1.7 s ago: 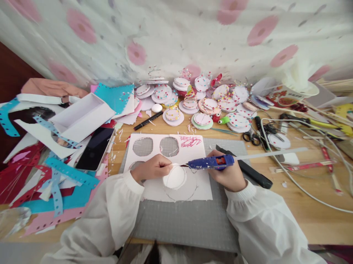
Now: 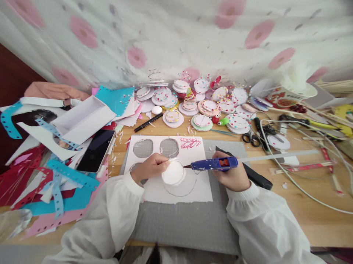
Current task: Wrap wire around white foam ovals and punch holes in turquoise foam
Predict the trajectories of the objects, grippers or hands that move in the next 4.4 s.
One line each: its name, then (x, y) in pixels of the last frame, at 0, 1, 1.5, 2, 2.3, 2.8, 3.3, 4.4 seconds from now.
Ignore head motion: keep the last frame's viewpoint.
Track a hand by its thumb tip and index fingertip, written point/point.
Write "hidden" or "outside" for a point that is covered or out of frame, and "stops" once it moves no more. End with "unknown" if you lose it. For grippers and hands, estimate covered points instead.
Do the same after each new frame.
blue hot glue gun: (220, 164) hidden hidden (294, 186) stops
white foam oval with wire: (173, 174) (187, 166) (193, 166) stops
black smartphone: (96, 151) (96, 151) (96, 151) (99, 143) (100, 141) (100, 155) (102, 154) (97, 154)
left hand: (170, 164)/(158, 166) (182, 163)/(181, 175) (173, 164)/(167, 174) (107, 151)/(89, 148) (109, 146)/(89, 144) (110, 169)/(88, 155) (111, 169)/(87, 156) (100, 170)/(82, 154)

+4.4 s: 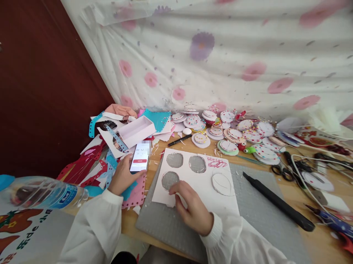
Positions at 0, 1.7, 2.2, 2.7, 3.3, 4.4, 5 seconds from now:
black smartphone: (141, 156) (143, 156) (143, 156) (143, 156) (143, 156) (144, 153) (148, 152)
left hand: (142, 169)/(133, 153) (196, 206)/(201, 208) unknown

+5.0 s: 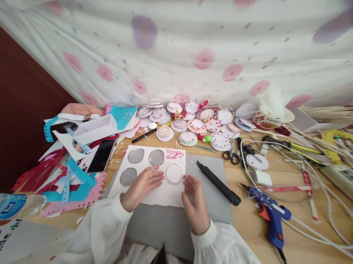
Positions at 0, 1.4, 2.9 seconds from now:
white foam oval with wire: (174, 174) (156, 177) (154, 177)
left hand: (154, 168)/(160, 168) (141, 194)/(156, 165) (142, 186)/(155, 165)
right hand: (184, 192)/(188, 178) (153, 180)/(153, 182) (162, 189)/(148, 182)

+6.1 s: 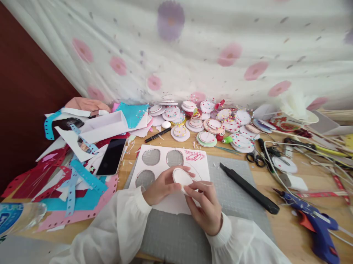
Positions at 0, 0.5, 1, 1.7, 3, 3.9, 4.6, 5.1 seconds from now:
white foam oval with wire: (183, 180) (181, 180) (179, 184) (180, 183) (183, 170) (175, 168) (181, 170) (179, 173)
left hand: (183, 188)/(190, 169) (179, 194)/(189, 168) (175, 200)/(189, 169) (177, 200)/(188, 166) (178, 171)/(179, 179) (168, 166)/(171, 173) (180, 177)/(187, 168) (180, 188)/(179, 160)
right hand: (190, 192)/(185, 188) (193, 197)/(181, 190) (193, 201)/(181, 191) (193, 199)/(179, 192) (187, 181)/(185, 187) (187, 183)/(189, 175) (186, 190)/(179, 181) (197, 192)/(184, 181)

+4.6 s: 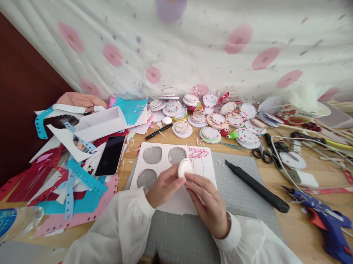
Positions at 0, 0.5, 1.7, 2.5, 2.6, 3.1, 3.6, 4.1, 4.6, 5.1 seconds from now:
white foam oval with wire: (186, 170) (184, 174) (186, 177) (187, 167) (188, 167) (182, 160) (186, 165) (185, 166) (184, 171) (188, 167)
left hand: (185, 178)/(192, 167) (186, 190)/(184, 159) (186, 196)/(187, 164) (181, 171)/(191, 166) (184, 173)/(192, 166) (177, 164)/(181, 164) (181, 168)/(184, 169) (181, 168)/(184, 171) (178, 168)/(180, 174) (178, 168)/(184, 179)
right hand: (192, 191)/(185, 182) (204, 193)/(190, 183) (197, 196)/(187, 189) (193, 184)/(182, 175) (194, 184)/(184, 175) (201, 178)/(204, 173) (199, 174)/(200, 179) (200, 174)/(200, 180) (199, 176)/(202, 173) (199, 173)/(199, 181)

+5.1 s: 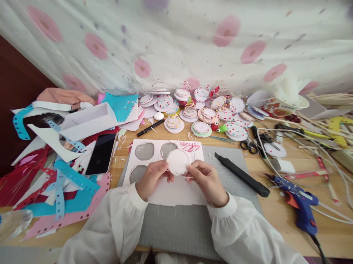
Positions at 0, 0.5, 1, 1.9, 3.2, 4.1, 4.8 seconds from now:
white foam oval with wire: (178, 162) (177, 166) (177, 166) (175, 173) (178, 175) (179, 182) (174, 170)
left hand: (168, 163)/(174, 173) (172, 170)/(171, 181) (167, 163)/(172, 167) (168, 164)/(165, 173) (171, 165)/(174, 170) (174, 196)/(186, 168) (179, 188)/(172, 158)
right hand: (188, 167)/(188, 174) (184, 168)/(184, 175) (183, 173)/(184, 181) (182, 170)/(185, 180) (189, 167)/(190, 181) (186, 166)/(182, 180) (187, 183)/(178, 171)

